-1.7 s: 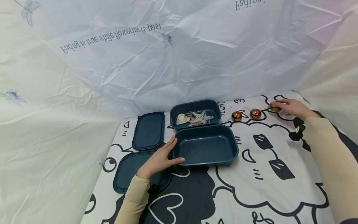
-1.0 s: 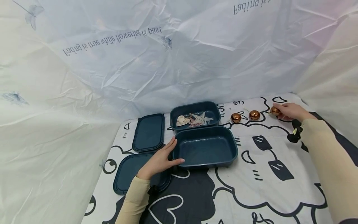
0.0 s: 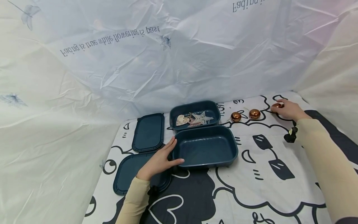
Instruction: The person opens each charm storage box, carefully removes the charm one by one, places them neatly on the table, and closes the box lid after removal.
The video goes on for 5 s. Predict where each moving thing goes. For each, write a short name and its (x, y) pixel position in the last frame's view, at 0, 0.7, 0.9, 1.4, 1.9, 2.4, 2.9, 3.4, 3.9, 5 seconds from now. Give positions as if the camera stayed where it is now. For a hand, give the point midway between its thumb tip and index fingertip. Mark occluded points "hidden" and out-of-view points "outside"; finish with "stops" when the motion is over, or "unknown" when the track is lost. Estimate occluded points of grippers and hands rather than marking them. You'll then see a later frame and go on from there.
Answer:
left hand: (181, 150) (181, 150) (180, 150) (180, 153) (179, 155) (179, 155) (179, 155) (178, 156) (177, 155) (174, 126)
right hand: (280, 103) (279, 102) (280, 99) (283, 101) (278, 105) (281, 104) (282, 100) (266, 94) (239, 109) (217, 98)

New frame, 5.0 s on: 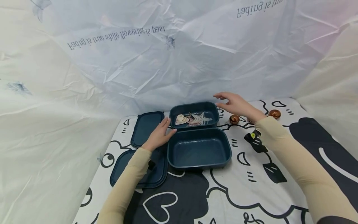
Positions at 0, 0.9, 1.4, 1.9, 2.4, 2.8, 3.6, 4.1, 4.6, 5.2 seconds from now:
white star ornament: (201, 119) (201, 119) (201, 119) (201, 119) (200, 119) (199, 119) (196, 119) (195, 112) (205, 102) (228, 105)
right hand: (217, 100) (203, 93) (202, 102) (205, 112) (207, 119) (208, 122) (205, 120) (205, 112) (216, 102) (241, 106)

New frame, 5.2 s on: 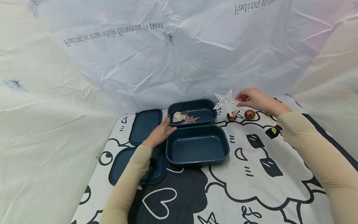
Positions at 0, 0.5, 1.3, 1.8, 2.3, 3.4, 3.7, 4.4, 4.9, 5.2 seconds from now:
white star ornament: (226, 101) (240, 114) (242, 134) (240, 141) stops
right hand: (239, 103) (252, 112) (251, 131) (247, 136) stops

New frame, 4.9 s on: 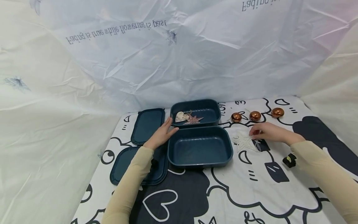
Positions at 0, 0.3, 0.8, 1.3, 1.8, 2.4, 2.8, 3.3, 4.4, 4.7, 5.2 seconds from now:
right hand: (253, 138) (253, 138) (254, 138) (254, 136) (234, 129) (225, 132) (225, 133) (225, 134) (205, 103) (204, 97) (203, 104)

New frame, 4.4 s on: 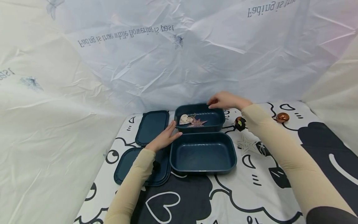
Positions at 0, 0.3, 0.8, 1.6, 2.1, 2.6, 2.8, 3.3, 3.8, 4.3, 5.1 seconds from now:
pink glitter star ornament: (197, 123) (197, 123) (197, 123) (197, 123) (196, 121) (197, 121) (196, 120) (194, 119) (197, 116) (193, 104) (209, 82)
right hand: (210, 105) (208, 99) (207, 107) (203, 118) (205, 120) (207, 122) (206, 122) (201, 116) (204, 109) (202, 98) (221, 78)

